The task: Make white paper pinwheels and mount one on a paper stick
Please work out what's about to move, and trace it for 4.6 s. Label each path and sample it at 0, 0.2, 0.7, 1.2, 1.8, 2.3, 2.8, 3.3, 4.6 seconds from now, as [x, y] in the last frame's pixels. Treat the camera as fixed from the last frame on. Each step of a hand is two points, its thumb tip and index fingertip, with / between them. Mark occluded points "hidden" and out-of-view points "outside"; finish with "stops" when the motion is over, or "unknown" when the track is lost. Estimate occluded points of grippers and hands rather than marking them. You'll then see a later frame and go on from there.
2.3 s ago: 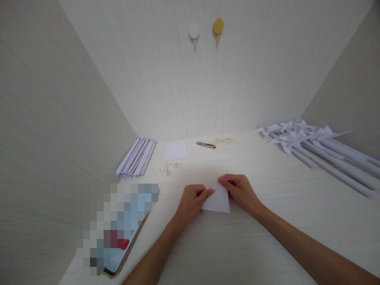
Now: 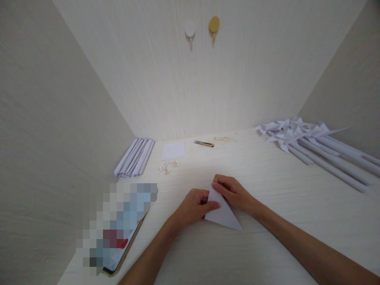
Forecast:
white paper square: [223, 211] [223, 214] [223, 212] [213, 188] [215, 181] [215, 181] [215, 181] [210, 184] [210, 189]
left hand: [220, 205]/[217, 211] [221, 208]/[218, 214] [221, 206]/[219, 213] [210, 185]/[205, 193] [209, 184]/[209, 194] [208, 183]/[209, 194] [208, 186]/[210, 192] [206, 190]/[204, 193] [208, 186]/[208, 184]
right hand: [212, 184]/[221, 193] [213, 185]/[223, 194] [217, 174]/[221, 184] [212, 181]/[220, 189] [215, 174]/[219, 184] [214, 175]/[219, 184] [215, 174]/[218, 184] [205, 195]/[203, 172] [208, 186]/[208, 190]

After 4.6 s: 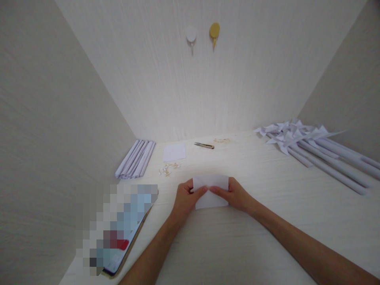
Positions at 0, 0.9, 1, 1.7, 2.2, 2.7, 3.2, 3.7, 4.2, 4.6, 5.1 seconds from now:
white paper square: [210, 191] [212, 194] [211, 194] [198, 186] [198, 185] [201, 185] [201, 187] stops
left hand: [209, 187]/[208, 186] [184, 172]/[192, 178] [201, 180]/[202, 185] [191, 174]/[189, 178] [191, 174]/[190, 177] [204, 185]/[202, 182] [190, 174]/[192, 177] [183, 169]/[192, 175] [199, 179]/[198, 181] [190, 175]/[191, 180] [184, 170]/[187, 172]
right hand: [209, 188]/[208, 192] [209, 192]/[206, 188] [209, 192]/[207, 190] [210, 192]/[221, 195] [212, 191]/[220, 194] [211, 192]/[208, 193] [210, 194]/[208, 196] stops

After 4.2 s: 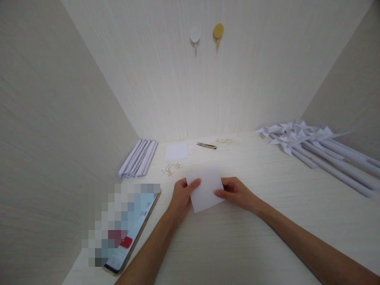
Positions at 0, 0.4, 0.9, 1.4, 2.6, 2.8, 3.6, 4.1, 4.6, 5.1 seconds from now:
white paper square: [205, 189] [205, 189] [205, 188] [206, 190] [194, 184] [197, 186] [211, 196] [213, 183] [209, 174] [204, 177]
left hand: [202, 180]/[201, 181] [193, 175]/[193, 180] [186, 170]/[189, 172] [202, 178]/[201, 183] [187, 172]/[189, 173] [190, 173]/[192, 174] [208, 185]/[206, 188] [205, 192]/[203, 174] [200, 182]/[200, 180] [198, 183]/[196, 174]
right hand: [214, 194]/[212, 195] [214, 194]/[212, 196] [214, 194]/[213, 196] [215, 194]/[211, 194] [216, 195]/[223, 196] [217, 193]/[222, 195] [219, 182]/[214, 170] [222, 174]/[219, 173] [224, 172]/[219, 171] [218, 180]/[215, 179]

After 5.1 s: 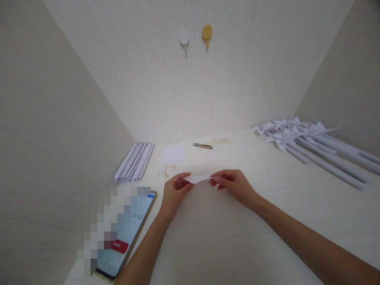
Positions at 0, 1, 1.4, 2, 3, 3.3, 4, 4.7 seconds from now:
white paper square: [199, 177] [203, 173] [203, 171] [214, 172] [202, 194] [201, 192] stops
left hand: [194, 184]/[191, 175] [193, 179]/[193, 182] [195, 178]/[193, 181] [209, 185]/[208, 188] [192, 176]/[198, 171] [191, 174]/[198, 175] [192, 175]/[196, 176] [190, 176]/[194, 175]
right hand: [213, 179]/[210, 179] [215, 175]/[218, 178] [217, 172]/[220, 173] [211, 179]/[212, 181] [205, 188]/[199, 191] [202, 196]/[198, 190] [201, 197]/[206, 198] [201, 198]/[206, 200]

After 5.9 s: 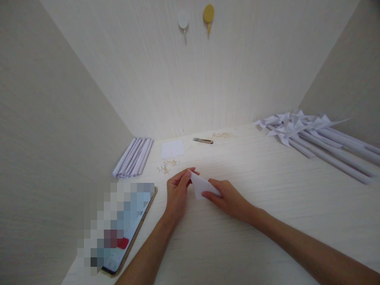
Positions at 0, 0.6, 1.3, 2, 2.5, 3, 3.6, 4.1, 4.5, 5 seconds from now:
white paper square: [202, 186] [203, 186] [202, 185] [201, 187] [202, 186] [202, 187] [201, 183] [203, 176] [206, 176] [208, 175]
left hand: [191, 171]/[194, 169] [190, 172]/[195, 169] [190, 171]/[193, 170] [187, 170]/[190, 169] [186, 169]/[196, 169] [192, 172]/[196, 172] [185, 168]/[188, 169] [184, 168]/[187, 167] [187, 169]/[189, 167] [187, 170]/[190, 169]
right hand: [202, 193]/[206, 196] [203, 192]/[207, 196] [203, 192]/[207, 196] [203, 193]/[207, 198] [204, 193]/[207, 197] [204, 194]/[206, 197] [206, 186]/[210, 190] [217, 168]/[217, 170] [219, 166]/[218, 167] [223, 166]/[224, 164]

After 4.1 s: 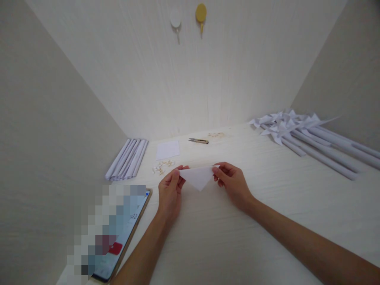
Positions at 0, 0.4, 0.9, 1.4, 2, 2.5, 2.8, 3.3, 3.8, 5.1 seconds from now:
left hand: [179, 169]/[182, 168] [181, 170]/[184, 168] [182, 171]/[185, 170] [181, 170]/[184, 170] [182, 170]/[184, 169] [182, 170]/[184, 169] [182, 171]/[185, 169] [180, 170]/[183, 170] [182, 170]/[185, 169] [181, 168]/[192, 167]
right hand: [211, 168]/[212, 170] [214, 166]/[213, 167] [217, 166]/[219, 164] [219, 167]/[220, 163] [219, 168]/[222, 166] [219, 167]/[223, 166] [220, 166]/[222, 167] [227, 155]/[216, 158] [212, 166]/[206, 165] [217, 162]/[209, 164]

